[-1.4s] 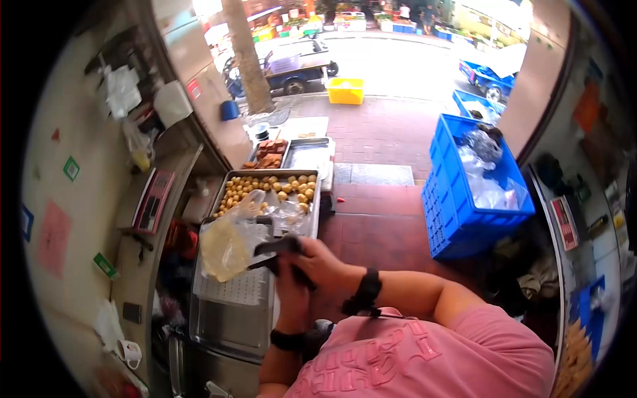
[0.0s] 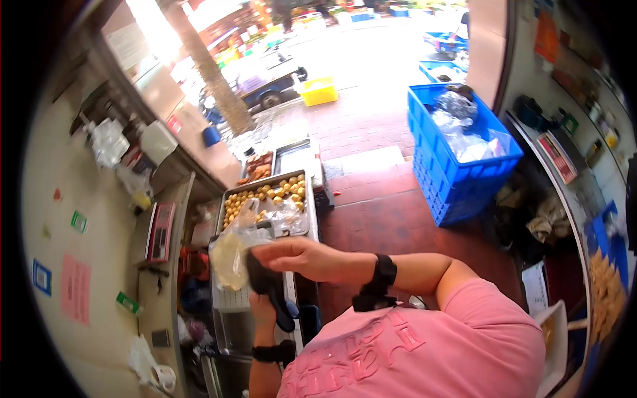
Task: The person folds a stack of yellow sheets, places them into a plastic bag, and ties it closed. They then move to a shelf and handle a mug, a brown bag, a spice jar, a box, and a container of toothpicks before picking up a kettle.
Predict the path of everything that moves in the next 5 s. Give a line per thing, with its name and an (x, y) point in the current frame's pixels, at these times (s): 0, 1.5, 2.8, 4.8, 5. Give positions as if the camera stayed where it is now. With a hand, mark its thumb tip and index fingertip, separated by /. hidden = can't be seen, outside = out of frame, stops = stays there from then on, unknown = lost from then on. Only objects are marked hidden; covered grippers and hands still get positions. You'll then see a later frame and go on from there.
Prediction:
left hand: (275, 285)/(278, 280) (347, 279)/(348, 268) (390, 130)/(393, 130) (534, 284)/(530, 284) (515, 234)/(512, 234)
right hand: (272, 273)/(261, 267) (428, 291)/(429, 293) (418, 218)/(418, 235) (469, 384)/(466, 382) (504, 371)/(499, 371)

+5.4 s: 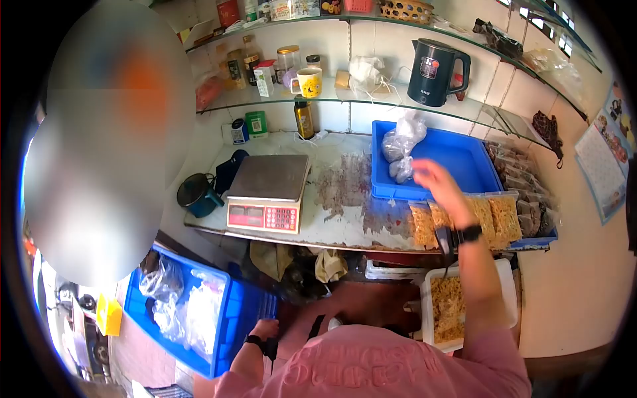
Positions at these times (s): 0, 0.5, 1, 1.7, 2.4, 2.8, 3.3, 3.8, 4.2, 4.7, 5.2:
white plastic bag: (367, 70) (363, 71) (306, 148) (344, 188) stops
yellow and white mug: (310, 83) (310, 83) (310, 83) (307, 83) (284, 80) (309, 79) stops
brown paper pouch: (344, 80) (344, 80) (344, 80) (344, 80) (344, 80) (344, 80) (361, 80) (336, 46) (339, 72) (359, 54) (338, 54)
white charger with cable: hidden hidden (375, 77) (375, 77) (375, 77) (395, 77) (397, 76) (344, 63) stops
left hand: (277, 320)/(278, 319) (298, 238)/(295, 229) (287, 107)/(279, 92) (297, 89)/(295, 92) (269, 83)/(273, 90) (302, 80)/(304, 86) (297, 97)/(298, 97) (304, 111)/(299, 98) (340, 93)/(342, 86) (320, 78)/(315, 65) (299, 94)/(299, 85)
right hand: (415, 176)/(412, 167) (364, 66)/(366, 67) (339, 173)/(336, 163) (306, 88)/(321, 64) (309, 75)/(317, 65) (390, 86)/(394, 83) (386, 84)/(393, 86) (362, 40)/(363, 37) (362, 63)/(373, 42) (370, 67)/(371, 64) (348, 62)/(355, 68)

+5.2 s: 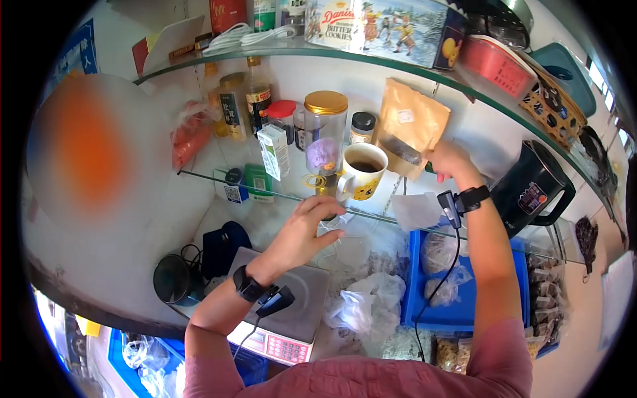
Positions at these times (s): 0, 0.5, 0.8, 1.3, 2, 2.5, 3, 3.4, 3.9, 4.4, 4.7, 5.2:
black-lidded spice jar with yellow label: (361, 128) (361, 128) (357, 131) (444, 176) (355, 347) (294, 362) (289, 319) (214, 158) (245, 131) stops
left hand: (341, 229)/(343, 207) (339, 234)/(340, 211) (347, 245)/(348, 224) (357, 226)/(346, 198) (344, 366)/(318, 330) (302, 366)/(276, 329) (299, 336)/(284, 299) (233, 158)/(228, 151) (253, 140)/(245, 129) (200, 142)/(198, 135) (187, 150)/(183, 137) (315, 133)/(309, 88)
right hand: (423, 149)/(430, 161) (405, 148)/(423, 163) (352, 124)/(367, 112) (465, 203)/(475, 162) (380, 375)/(405, 303) (307, 377)/(317, 335) (305, 355)/(310, 289) (368, 321)/(363, 293) (392, 308)/(392, 287) (443, 306)/(445, 290) (441, 307)/(443, 293) (399, 281)/(398, 260)

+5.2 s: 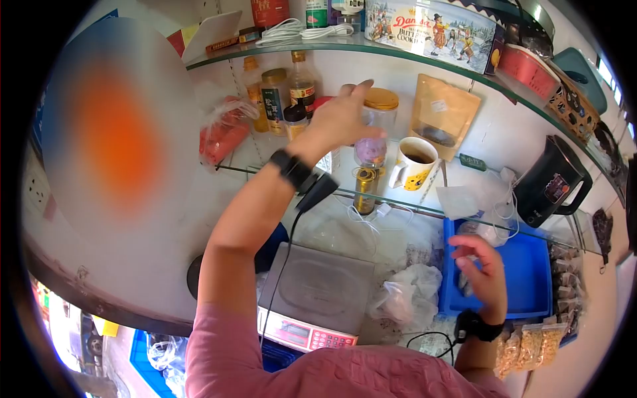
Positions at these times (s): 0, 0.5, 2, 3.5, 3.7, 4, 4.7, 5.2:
clear jar with gold lid: (375, 124) (391, 115) stops
yellow rubber bands: hidden (366, 173) (366, 173) (378, 166) (354, 105) hidden hidden hidden
left hand: (377, 126)/(369, 85) (390, 106)/(381, 77) (341, 152)/(316, 137) (370, 163)/(362, 155) (345, 102)/(336, 95) (205, 27)/(201, 28) (249, 32)/(248, 27) (407, 184)/(394, 162)
right hand: (458, 261)/(457, 241) (471, 296)/(471, 284) (444, 299)/(445, 286) (454, 316)/(458, 303) (451, 312)/(454, 299) (440, 305)/(442, 292) (443, 306)/(445, 295) (444, 208)/(455, 183)

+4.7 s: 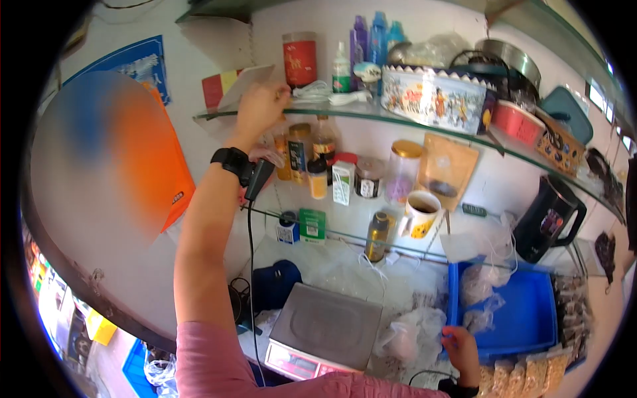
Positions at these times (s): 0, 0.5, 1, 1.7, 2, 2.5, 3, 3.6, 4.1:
yellow and white mug: (421, 214) (421, 215) (386, 206) (367, 200) stops
green toothpick pack: (474, 210) (474, 210) (474, 210) (471, 209) (468, 214) (407, 295) (387, 322) (391, 328) (385, 329)
left hand: (286, 92)/(285, 87) (413, 231)/(402, 213) (377, 223)/(371, 208) (354, 242)/(353, 230) (368, 271)/(370, 260) (384, 289)/(400, 290) (368, 317)/(382, 320) (362, 327)/(383, 329) (365, 323)/(386, 324)
right hand: (445, 339)/(447, 329) (446, 251)/(456, 229) (397, 233)/(401, 209) (472, 208)/(470, 204) (471, 219)/(473, 209) (419, 298)/(403, 277) (395, 303)/(396, 301) (404, 303)/(403, 290) (389, 318)/(391, 297)

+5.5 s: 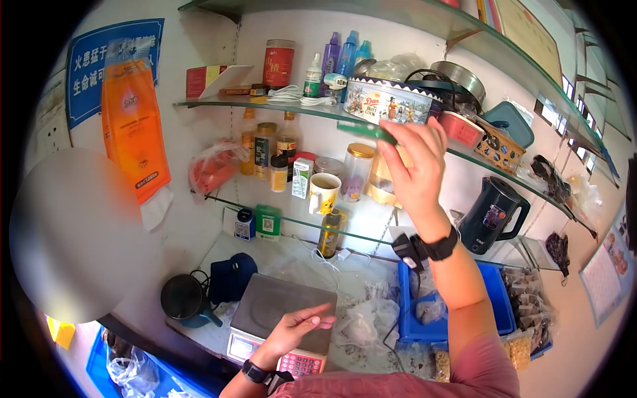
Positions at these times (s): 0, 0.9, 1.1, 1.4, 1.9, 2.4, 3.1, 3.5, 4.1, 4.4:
white plastic bag: (368, 323) (368, 323) (368, 323) (368, 323) (368, 323) (368, 323) (369, 322) (369, 345) (428, 321) (453, 318)
white paper sheet: (406, 234) (406, 234) (406, 234) (406, 234) (380, 216) (385, 214) (385, 214) (385, 214) hidden hidden
left hand: (319, 314)/(327, 302) (305, 318)/(312, 310) (296, 317)/(302, 310) (308, 309)/(312, 305) (311, 325)/(315, 319) (329, 320)/(332, 312) (301, 351)/(304, 342) (368, 368)/(366, 350) (336, 337)/(334, 334) (418, 327)/(416, 311)
right hand: (381, 140)/(382, 124) (337, 93)/(341, 89) (411, 175)/(414, 164) (408, 265)/(420, 237) (400, 221)/(391, 213) (404, 232)/(406, 225) (373, 325)/(378, 309) (394, 338)/(385, 327) (484, 286)/(480, 282) (472, 294)/(463, 283)

